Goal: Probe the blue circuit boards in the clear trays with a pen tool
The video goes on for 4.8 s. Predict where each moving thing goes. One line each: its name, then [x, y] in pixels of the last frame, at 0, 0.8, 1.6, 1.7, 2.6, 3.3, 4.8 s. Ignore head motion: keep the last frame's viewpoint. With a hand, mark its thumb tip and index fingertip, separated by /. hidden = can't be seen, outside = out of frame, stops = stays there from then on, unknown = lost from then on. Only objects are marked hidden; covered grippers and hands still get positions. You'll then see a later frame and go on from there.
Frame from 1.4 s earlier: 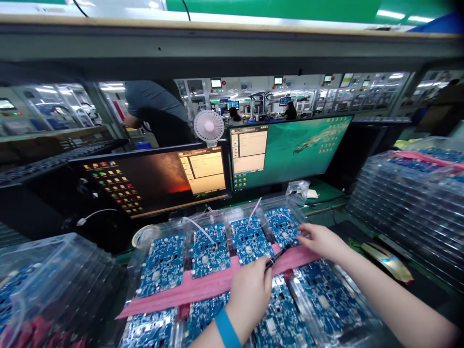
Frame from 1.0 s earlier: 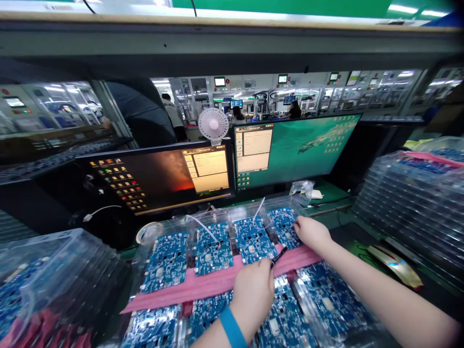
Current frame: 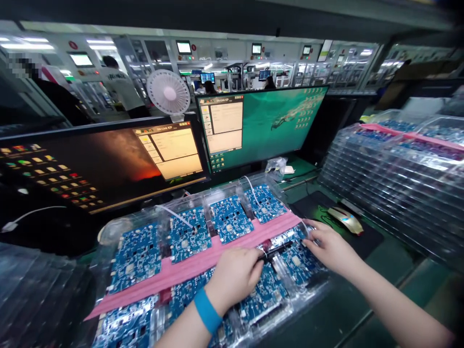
black marker pen: [274, 249] [273, 251] [273, 249] [271, 250] [268, 243] [268, 247] [267, 297]
left hand: [260, 264]/[263, 259] [260, 263]/[261, 257] [259, 262]/[261, 257] [259, 262]/[261, 256] [258, 254]/[259, 248] [252, 261]/[252, 260] [269, 307]/[259, 298]
right hand: [307, 241]/[313, 249] [307, 243]/[314, 251] [305, 246]/[309, 252] [304, 245]/[308, 251] [326, 210]/[328, 210] [321, 211]/[317, 204] [321, 218]/[320, 216]

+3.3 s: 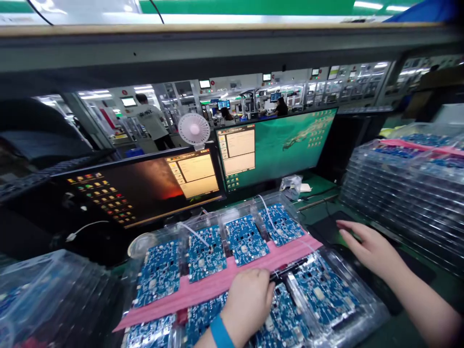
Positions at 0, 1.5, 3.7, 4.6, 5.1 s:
black marker pen: [286, 271] [286, 328] hidden [222, 264] [238, 263]
black marker cap: hidden hidden [221, 293] [213, 302] [205, 285]
left hand: [269, 284]/[269, 284] [289, 341]/[278, 329] [223, 299]/[219, 299] [213, 309]/[211, 309] [207, 290]/[207, 288]
right hand: [343, 233]/[338, 225] [348, 241]/[346, 239] unknown

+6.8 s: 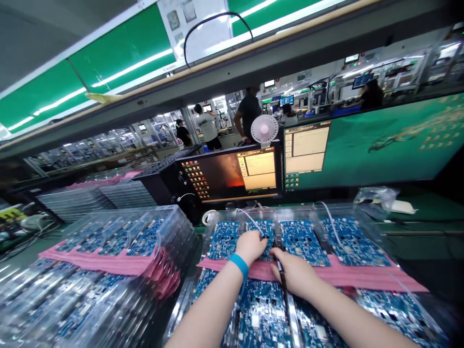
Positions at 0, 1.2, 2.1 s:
white programming cable: [251, 219] [251, 247] [260, 252]
left hand: [266, 240]/[262, 243] [259, 295]/[257, 308] [273, 306]/[270, 319]

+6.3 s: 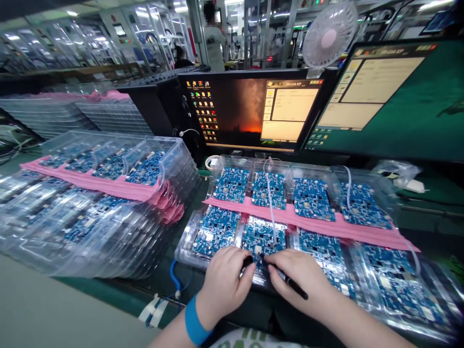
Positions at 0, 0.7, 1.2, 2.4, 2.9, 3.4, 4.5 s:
black marker pen: [289, 280] outside outside [369, 308] [373, 289] [375, 273] hidden
black marker cap: [247, 261] [257, 261] [276, 262] [303, 286] hidden hidden hidden
left hand: [250, 266]/[252, 262] [263, 265]/[265, 260] [282, 269]/[279, 262] [307, 298]/[305, 285] unknown
right hand: [274, 269]/[265, 267] [457, 309]/[434, 300] [443, 297]/[429, 298] unknown

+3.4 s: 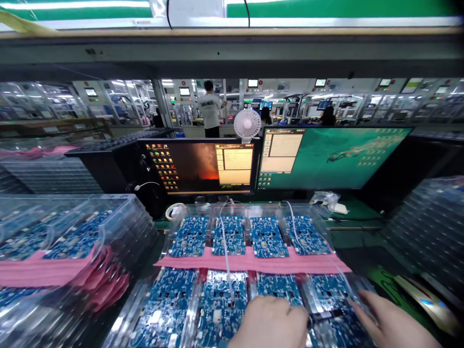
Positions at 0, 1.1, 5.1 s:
left hand: [300, 330]/[294, 323] [325, 318]/[317, 319] unknown

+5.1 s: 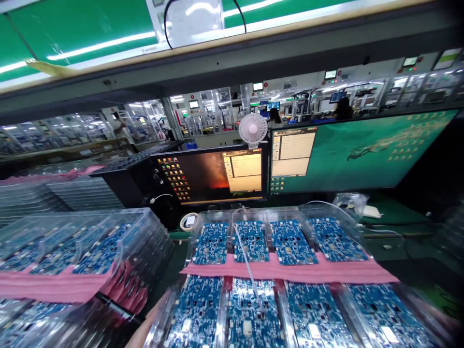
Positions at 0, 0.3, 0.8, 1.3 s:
black marker pen: hidden [95, 315] outside outside
white programming cable: [245, 256] [245, 256] [245, 256] [256, 258]

